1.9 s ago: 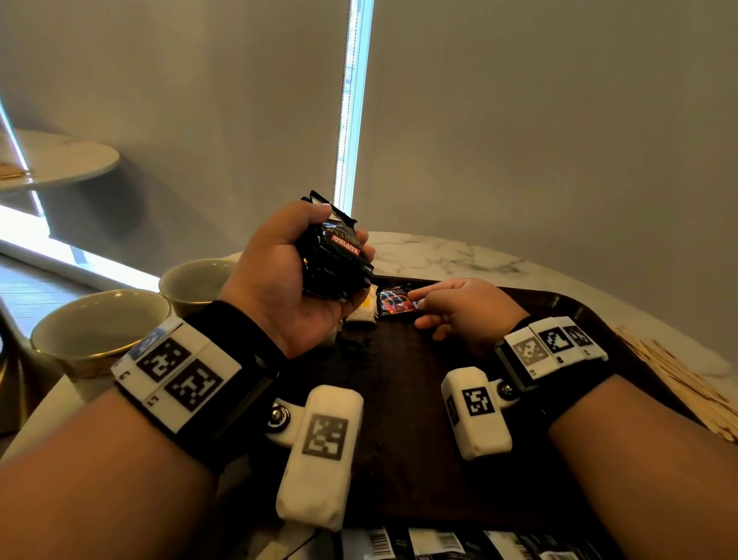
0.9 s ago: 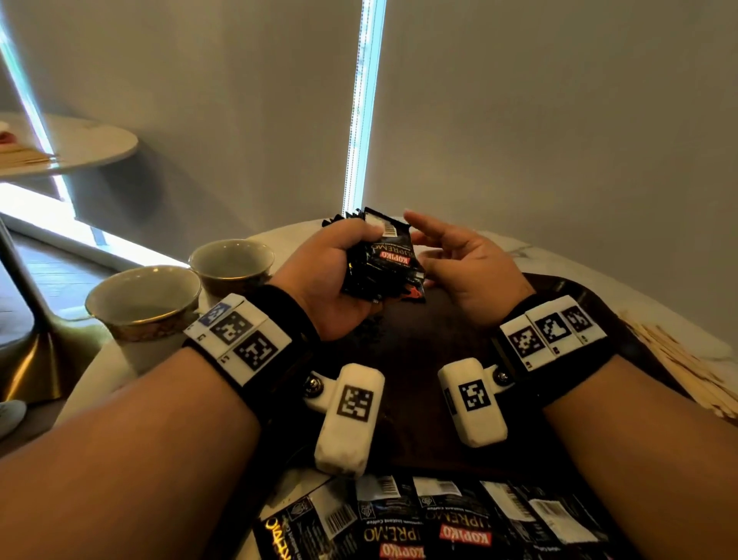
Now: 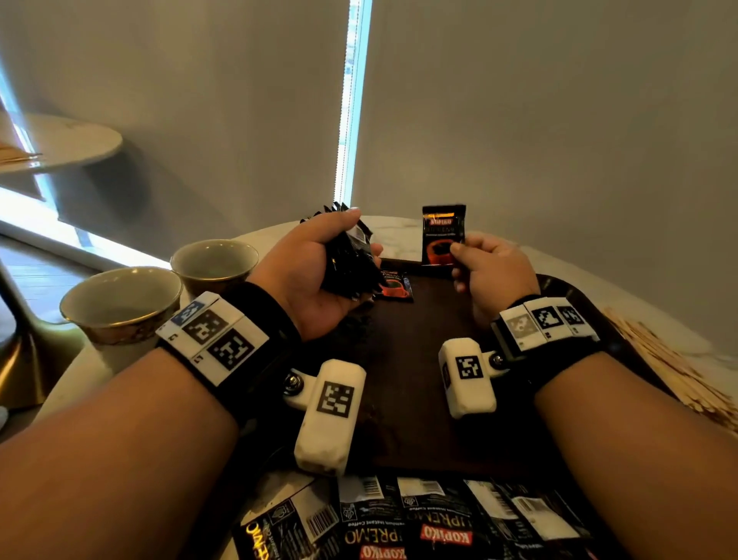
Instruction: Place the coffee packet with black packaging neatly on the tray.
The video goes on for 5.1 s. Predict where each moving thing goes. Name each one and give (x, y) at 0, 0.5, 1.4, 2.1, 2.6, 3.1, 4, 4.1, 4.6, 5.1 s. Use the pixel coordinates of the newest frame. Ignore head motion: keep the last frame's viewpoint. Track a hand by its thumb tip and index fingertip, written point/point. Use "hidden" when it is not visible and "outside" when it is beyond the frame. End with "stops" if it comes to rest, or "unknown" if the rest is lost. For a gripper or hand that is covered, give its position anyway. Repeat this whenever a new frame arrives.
bunch of black coffee packets: (348, 256) (347, 249) (339, 249) (351, 252) (359, 266) (359, 278) (334, 243) (338, 243) (331, 247) (333, 249)
black Kopiko coffee packet: (443, 236) (431, 284) (426, 287) (429, 293) stops
black Kopiko coffee packet: hidden hidden hidden hidden (382, 236) (386, 245) (410, 248) (402, 268) (391, 285) (391, 287)
left hand: (361, 213)/(376, 231) (359, 217)/(349, 225) (355, 214)/(359, 226) (358, 223)/(374, 229) (366, 226)/(392, 233) (373, 237)/(397, 247) (330, 188)/(349, 223) (330, 189)/(333, 216) (344, 212)/(335, 223) (340, 215)/(339, 223)
right hand: (450, 245)/(447, 241) (445, 284)/(439, 282) (446, 284)/(440, 284) (444, 268)/(436, 266) (402, 257)/(389, 220) (404, 257)/(393, 221) (419, 262)/(432, 254) (412, 278)/(420, 272) (414, 299)/(405, 291) (408, 301)/(403, 292)

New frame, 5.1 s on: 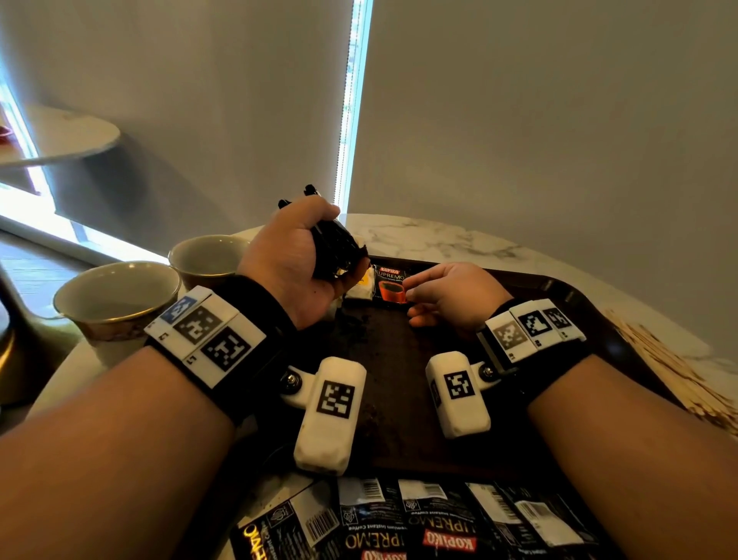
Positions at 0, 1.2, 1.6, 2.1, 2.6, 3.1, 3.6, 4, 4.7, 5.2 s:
bunch of black coffee packets: (334, 246) (353, 273) (347, 263) (340, 257) (340, 260) (339, 260) (339, 257) (344, 262) (356, 275) (338, 272)
black Kopiko coffee packet: hidden (388, 245) (445, 239) (435, 284) (431, 290) (428, 294) (425, 293) (428, 292) (432, 297) (432, 297)
black Kopiko coffee packet: hidden hidden hidden hidden hidden hidden hidden hidden (379, 246) (408, 263)
left hand: (342, 212)/(341, 220) (371, 236)/(387, 242) (363, 229)/(361, 237) (355, 214)/(362, 227) (352, 208)/(366, 228) (349, 211)/(357, 224) (349, 210)/(356, 224) (347, 217)/(362, 225) (364, 236)/(377, 244) (351, 231)/(360, 242)
right hand: (409, 300)/(404, 291) (409, 248)/(395, 226) (454, 248)/(464, 228) (456, 283)/(447, 267) (453, 290)/(444, 275) (437, 296)/(434, 280) (430, 290)/(433, 284) (437, 279)/(436, 286) (398, 262)/(386, 238) (417, 264)/(419, 257)

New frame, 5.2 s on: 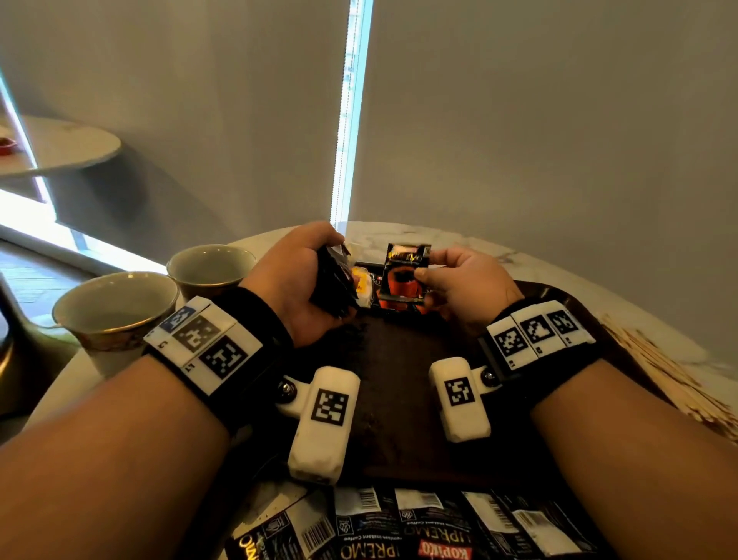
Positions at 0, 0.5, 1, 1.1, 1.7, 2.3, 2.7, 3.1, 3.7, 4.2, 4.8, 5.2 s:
bunch of black coffee packets: (336, 281) (348, 301) (350, 309) (351, 308) (351, 305) (353, 286) (344, 291) (343, 290) (343, 292) (348, 292) (350, 286) (353, 289)
black Kopiko coffee packet: (405, 271) (392, 297) (393, 301) (392, 301) (391, 302) stops
black Kopiko coffee packet: hidden hidden hidden hidden hidden (368, 259) (432, 245) (433, 298) (430, 307) (429, 305) (434, 314) (434, 314)
left hand: (347, 240)/(356, 251) (363, 267)/(370, 276) (367, 275)/(370, 281) (367, 275)/(369, 280) (365, 273)/(373, 282) (358, 250)/(377, 258) (361, 242)/(364, 262) (360, 247)/(365, 261) (360, 247)/(364, 263) (362, 242)/(366, 262) (355, 235)/(371, 255) (350, 231)/(375, 260)
right hand: (414, 272)/(416, 265) (407, 298)/(410, 287) (413, 302)/(407, 293) (413, 302)/(407, 293) (411, 290)/(411, 286) (395, 285)/(373, 254) (447, 231)/(448, 218) (443, 282)/(435, 276) (432, 291)/(434, 284) (437, 266)/(442, 278) (393, 301)/(377, 269) (390, 294)/(383, 282)

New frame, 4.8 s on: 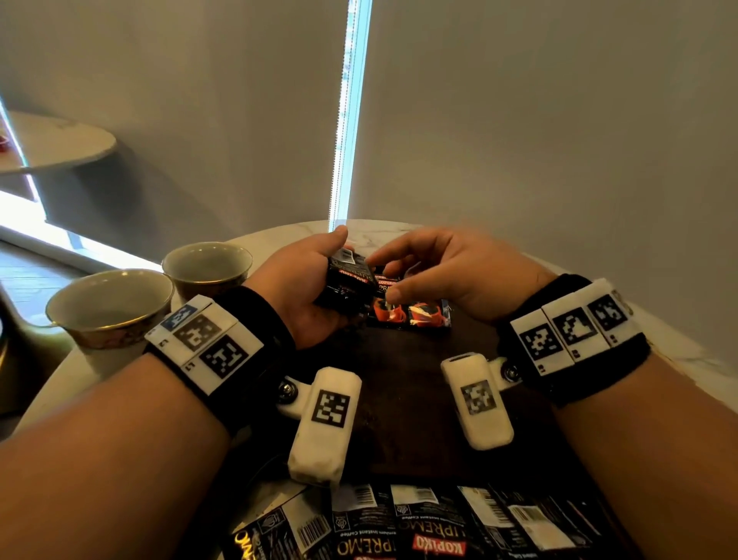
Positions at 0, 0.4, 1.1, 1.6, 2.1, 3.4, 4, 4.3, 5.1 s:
bunch of black coffee packets: (346, 284) (349, 287) (335, 292) (348, 321) (349, 325) (345, 267) (346, 285) (342, 290) (348, 312)
black Kopiko coffee packet: hidden (364, 274) (399, 289) (391, 313) (390, 308) (391, 315) stops
black Kopiko coffee packet: hidden hidden hidden hidden hidden (352, 249) (394, 237) (438, 272) (430, 312)
left hand: (351, 232)/(367, 252) (346, 228)/(371, 258) (356, 255)/(355, 262) (375, 291)/(381, 299) (378, 295)/(383, 304) (338, 237)/(360, 231) (353, 240)/(370, 253) (353, 248)/(364, 257) (366, 280)/(370, 282)
right hand: (389, 298)/(373, 266) (386, 291)/(379, 279) (419, 262)/(417, 261) (409, 287)/(407, 282) (407, 285)/(406, 276) (408, 273)/(394, 248) (417, 236)/(418, 229) (446, 247)/(444, 244) (434, 290)/(434, 286)

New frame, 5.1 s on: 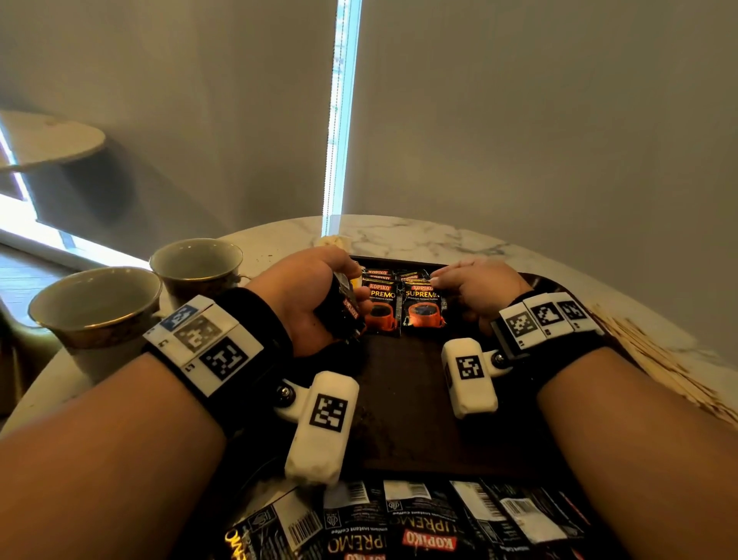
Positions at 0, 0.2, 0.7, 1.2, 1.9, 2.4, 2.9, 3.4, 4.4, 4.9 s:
bunch of black coffee packets: (341, 307) (345, 315) (346, 312) (336, 300) (344, 288) (355, 289) (354, 297) (327, 287) (343, 317) (346, 322)
black Kopiko coffee packet: hidden hidden hidden hidden hidden (366, 271) (368, 266) (400, 275) (384, 317) (385, 318)
left hand: (359, 274)/(363, 277) (364, 279)/(372, 287) (363, 276)/(375, 285) (359, 262)/(371, 269) (362, 253)/(372, 257) (362, 250)/(377, 259) (357, 261)/(388, 265) (331, 262)/(354, 254) (356, 293)/(377, 297) (359, 298)/(381, 302)
right hand: (429, 284)/(428, 280) (433, 281)/(433, 280) (433, 267)/(440, 278) (439, 246)/(438, 280) (424, 234)/(418, 249) (397, 310)/(371, 265) (385, 268)/(373, 243) (413, 263)/(422, 255) (401, 291)/(401, 286) (403, 283)/(404, 283)

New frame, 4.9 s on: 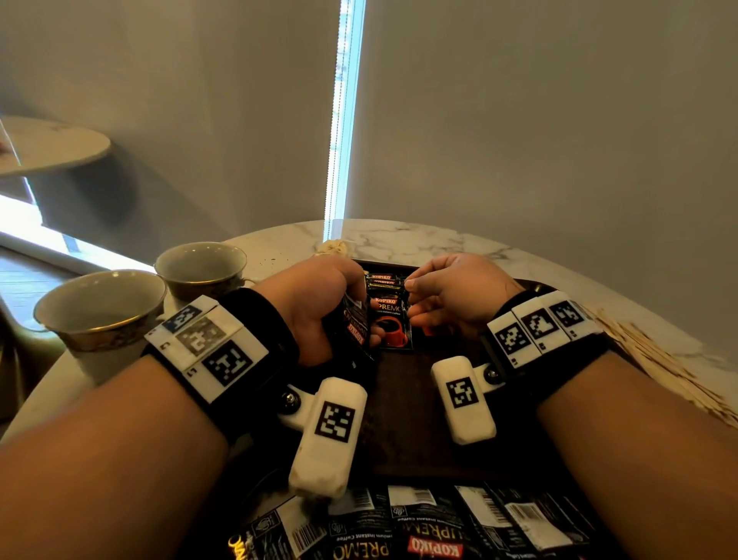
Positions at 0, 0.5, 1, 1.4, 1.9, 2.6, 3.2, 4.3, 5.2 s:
bunch of black coffee packets: (349, 326) (347, 309) (347, 296) (350, 295) (343, 304) (346, 310) (350, 322) (356, 331) (354, 321)
black Kopiko coffee packet: hidden hidden (362, 270) (386, 266) (437, 258) (439, 315) (433, 322) (434, 327) (434, 332)
left hand: (362, 302)/(384, 306) (359, 284)/(382, 290) (364, 263)/(388, 268) (372, 261)/(385, 263) (358, 277)/(375, 276) (358, 283)/(382, 294) (357, 299)/(379, 303) (362, 306)/(383, 311) (358, 295)/(380, 303)
right hand: (406, 287)/(408, 287) (414, 275)/(419, 275) (410, 262)/(404, 247) (404, 287)/(393, 261) (454, 237)/(453, 242) (453, 289)/(444, 288) (449, 297)/(440, 293) (445, 296)/(441, 294) (439, 347)/(459, 327)

